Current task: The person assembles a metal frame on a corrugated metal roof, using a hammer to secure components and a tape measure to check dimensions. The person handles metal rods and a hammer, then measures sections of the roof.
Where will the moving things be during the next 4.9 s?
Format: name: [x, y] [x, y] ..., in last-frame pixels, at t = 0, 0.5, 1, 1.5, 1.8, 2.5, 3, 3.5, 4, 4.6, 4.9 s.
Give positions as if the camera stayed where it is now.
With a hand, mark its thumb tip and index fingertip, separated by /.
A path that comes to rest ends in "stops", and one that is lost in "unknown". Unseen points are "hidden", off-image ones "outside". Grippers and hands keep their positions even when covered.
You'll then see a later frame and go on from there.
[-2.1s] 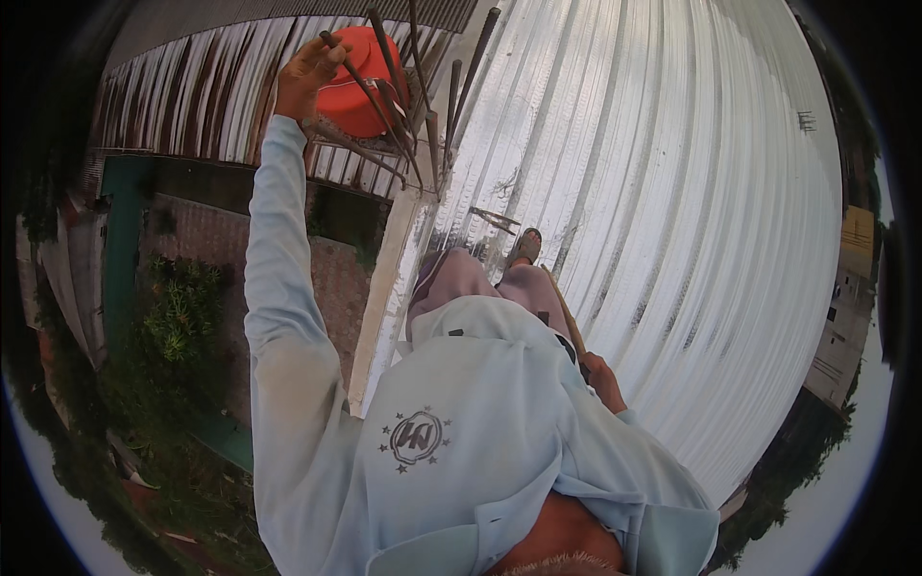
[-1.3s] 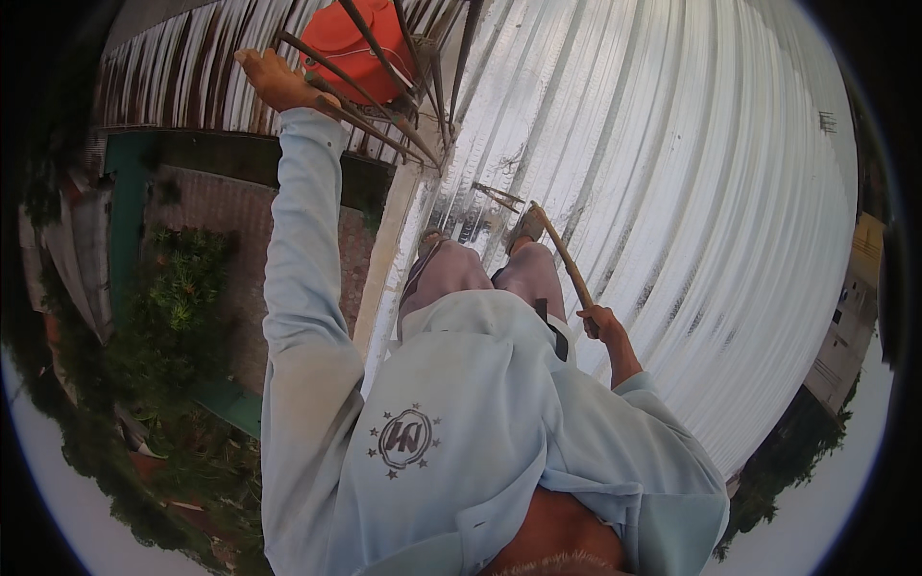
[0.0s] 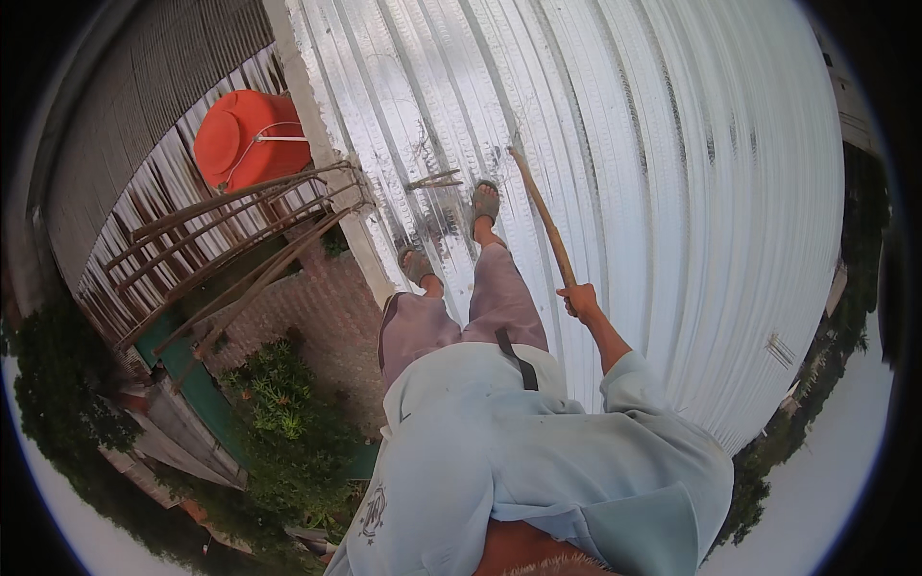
long rusty metal bar: [546, 219] [549, 94] [518, 105] [507, 119] [492, 106] [492, 106] [492, 106] [492, 106] [492, 106] [492, 106] hidden
left hand: [395, 387]/[390, 385] [409, 395]/[404, 395] [413, 434]/[414, 438] [416, 425]/[415, 431] [421, 408]/[421, 409] [410, 297]/[408, 297] [415, 253]/[412, 253] [411, 254]/[409, 252] [400, 177]/[400, 177] [306, 68]/[308, 70] [369, 84]/[363, 88]
right hand: [559, 292]/[566, 296] [558, 163]/[566, 168] [527, 171]/[536, 173] [515, 175]/[524, 177] [519, 172]/[526, 171] [570, 156]/[571, 158] [596, 157]/[596, 158] [613, 177]/[612, 179] [616, 49]/[617, 52] [571, 8]/[575, 12] [588, 10]/[591, 13]

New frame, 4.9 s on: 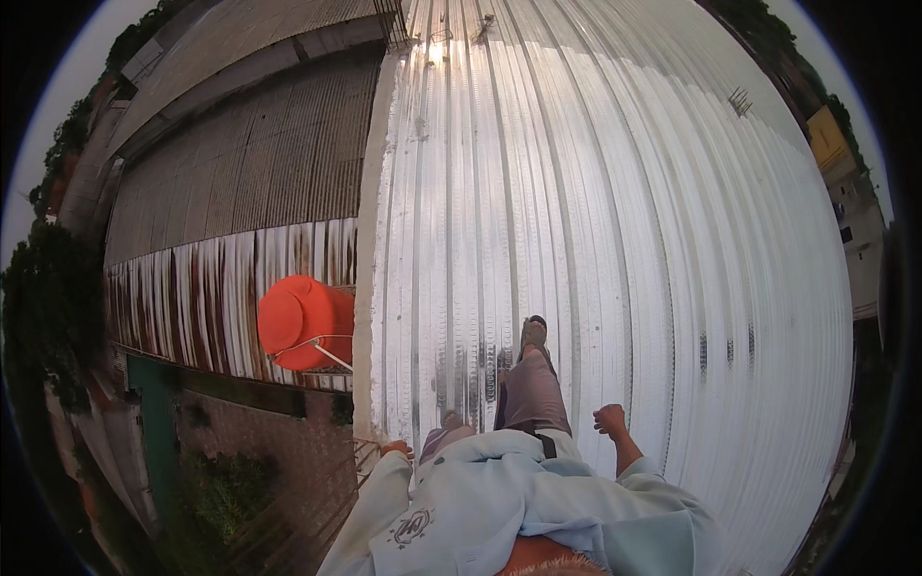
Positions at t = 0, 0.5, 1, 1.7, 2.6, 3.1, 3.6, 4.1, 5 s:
square rebar stirrup: hidden hidden [453, 21] [453, 21] [453, 21] [453, 21] [449, 28] [450, 28] [469, 10]
left hand: [413, 449]/[409, 443] [469, 262]/[465, 263] [483, 218]/[480, 220] [468, 138]/[472, 144] outside outside outside unknown
right hand: [599, 421]/[601, 422] [622, 228]/[623, 228] [624, 200]/[621, 199] [544, 64]/[546, 65] [534, 38]/[535, 39] [470, 19]/[473, 22] [459, 30]/[456, 30] [458, 30]/[458, 31] outside

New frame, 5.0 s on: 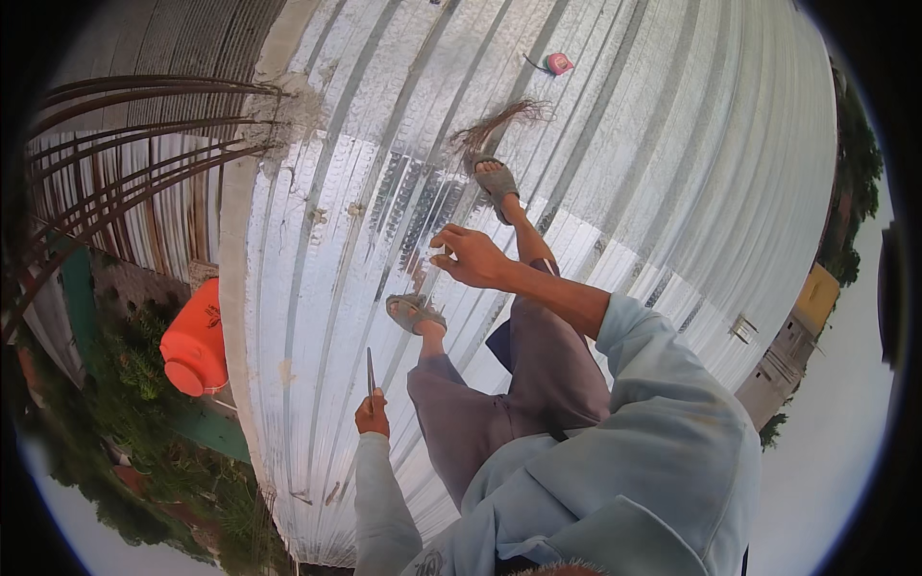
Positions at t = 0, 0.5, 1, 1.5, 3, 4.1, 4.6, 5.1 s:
square rebar stirrup: [370, 380] [448, 359] [482, 380] [426, 422] [438, 553] [446, 542] [418, 552] [398, 557]
pink and green tape measure: [558, 63] [563, 60] [585, 116] [481, 343] [433, 558] [370, 547] [371, 553] [363, 552]
left hand: [379, 391]/[384, 405] [463, 383]/[461, 396] [503, 375]/[505, 387] [447, 424]/[455, 414] [440, 555]/[438, 550] [465, 549]/[463, 547] [444, 541]/[443, 541] [398, 558]/[399, 557]
right hand: [439, 258]/[438, 242] [550, 69]/[554, 47] [586, 92]/[582, 85] [437, 354]/[425, 335] [436, 567]/[436, 557] [374, 546]/[371, 540] [370, 555]/[369, 549] [357, 553]/[355, 547]

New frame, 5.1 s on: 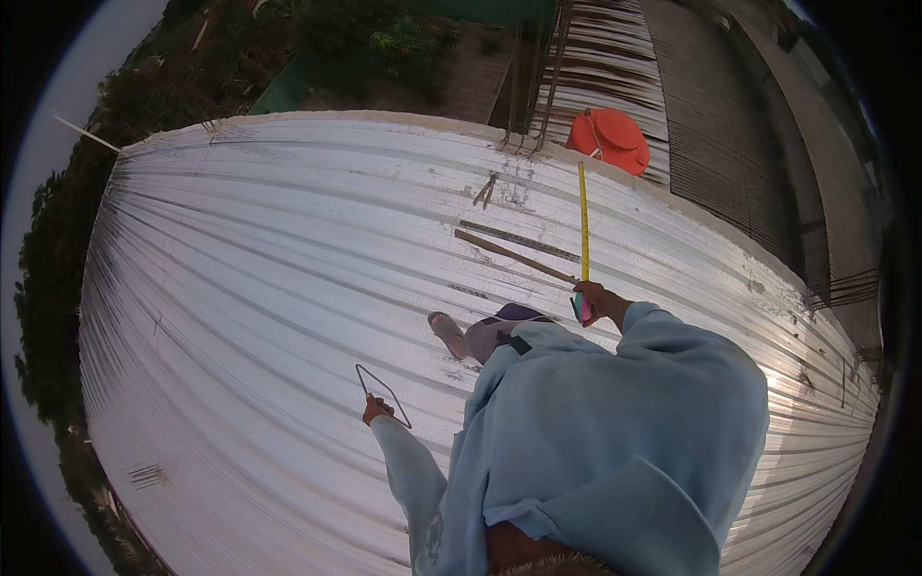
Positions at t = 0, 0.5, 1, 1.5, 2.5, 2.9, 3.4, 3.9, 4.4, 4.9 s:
square rebar stirrup: [383, 396] [324, 406] [235, 336] [229, 254] [237, 118] [252, 142] [265, 121] [285, 116] [291, 117] [262, 114]
pink and green tape measure: [582, 308] [360, 245] [347, 242] [322, 168] [311, 118] [348, 97] [404, 97] [434, 110] [428, 108] [358, 93]
left hand: [363, 393]/[376, 400] [317, 410]/[324, 415] [230, 329]/[236, 334] [224, 254]/[226, 258] [240, 113]/[236, 117] [249, 134]/[243, 137] [259, 114]/[254, 114] [276, 108]/[272, 107] [280, 112]/[277, 114] [252, 117]/[249, 127]
right hand: [569, 285]/[576, 287] [349, 227]/[358, 237] [344, 216]/[350, 228] [325, 151]/[328, 164] [319, 107]/[319, 113] [358, 90]/[355, 96] [414, 94]/[412, 97] [444, 105]/[443, 109] [436, 102]/[434, 106] [364, 85]/[362, 90]

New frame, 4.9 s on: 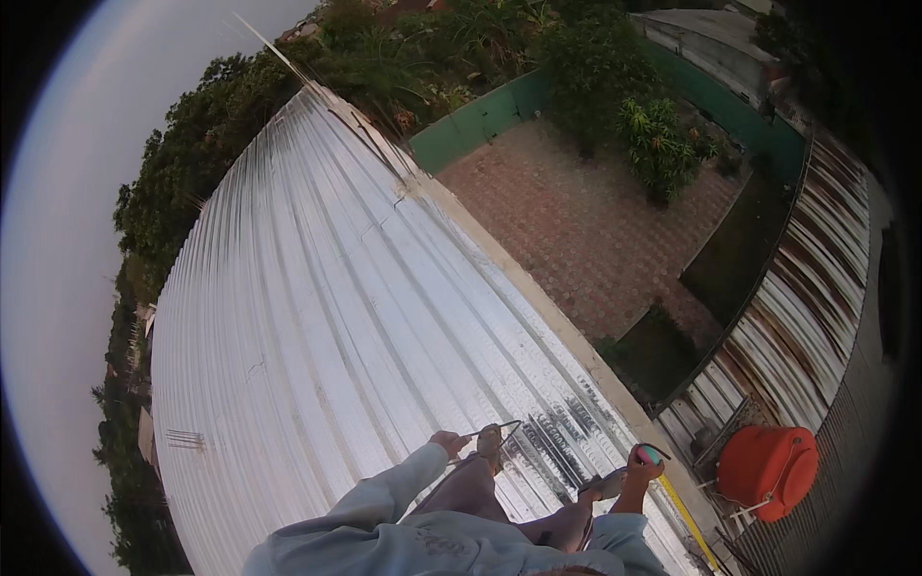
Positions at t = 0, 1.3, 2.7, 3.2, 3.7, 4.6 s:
square rebar stirrup: [493, 436] [294, 329] [287, 186] [334, 145] [370, 156] [375, 154]
pink and green tape measure: [648, 456] [425, 234] [352, 147] [376, 158] [397, 161] [396, 159]
left hand: [472, 435]/[460, 446] [286, 330]/[283, 333] [287, 180]/[282, 183] [331, 143]/[326, 147] [364, 143]/[362, 147] [375, 141]/[373, 145]
right hand: [663, 460]/[656, 452] [435, 227]/[434, 228] [357, 146]/[359, 150] [380, 155]/[382, 161] [400, 160]/[403, 166] [398, 158]/[402, 165]

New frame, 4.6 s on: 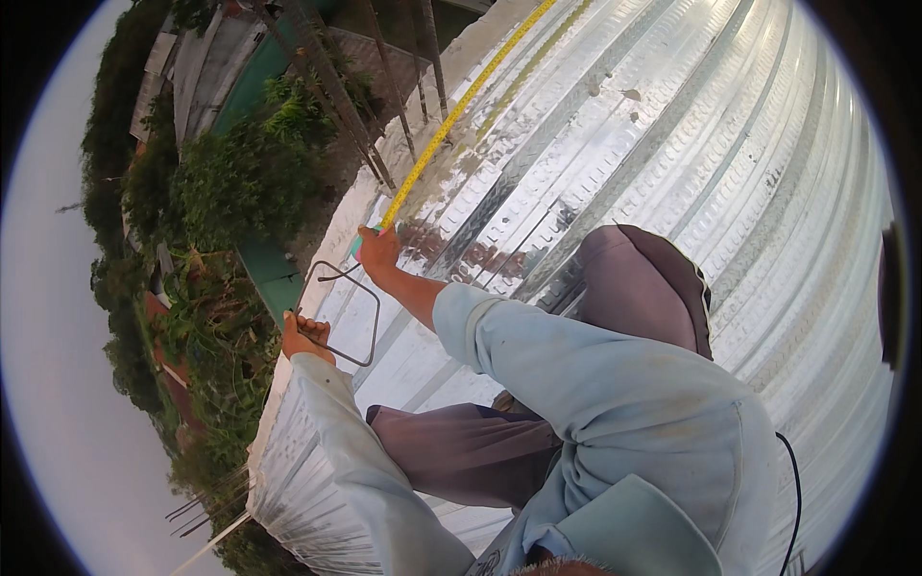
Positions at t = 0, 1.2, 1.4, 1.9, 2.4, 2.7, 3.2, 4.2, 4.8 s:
square rebar stirrup: [337, 312] [323, 289] [323, 284] [316, 268] [323, 251] [327, 263] [315, 239] [311, 253] [315, 242]
pink and green tape measure: [362, 245] [486, 228] [498, 196] [531, 173] [553, 147] [550, 140] [551, 151] [548, 176] [556, 166]
left hand: [284, 311]/[298, 320] [296, 276]/[303, 286] [293, 273]/[300, 282] [295, 262]/[302, 272] [274, 280]/[291, 282] [280, 274]/[300, 275] [291, 269]/[307, 262] [290, 275]/[307, 272] [294, 267]/[308, 263]
right hand: [360, 226]/[383, 226] [488, 205]/[494, 204] [501, 174]/[502, 176] [534, 147]/[537, 149] [549, 128]/[550, 132] [555, 116]/[552, 119] [554, 127]/[553, 135] [551, 153]/[551, 162] [557, 142]/[561, 151]

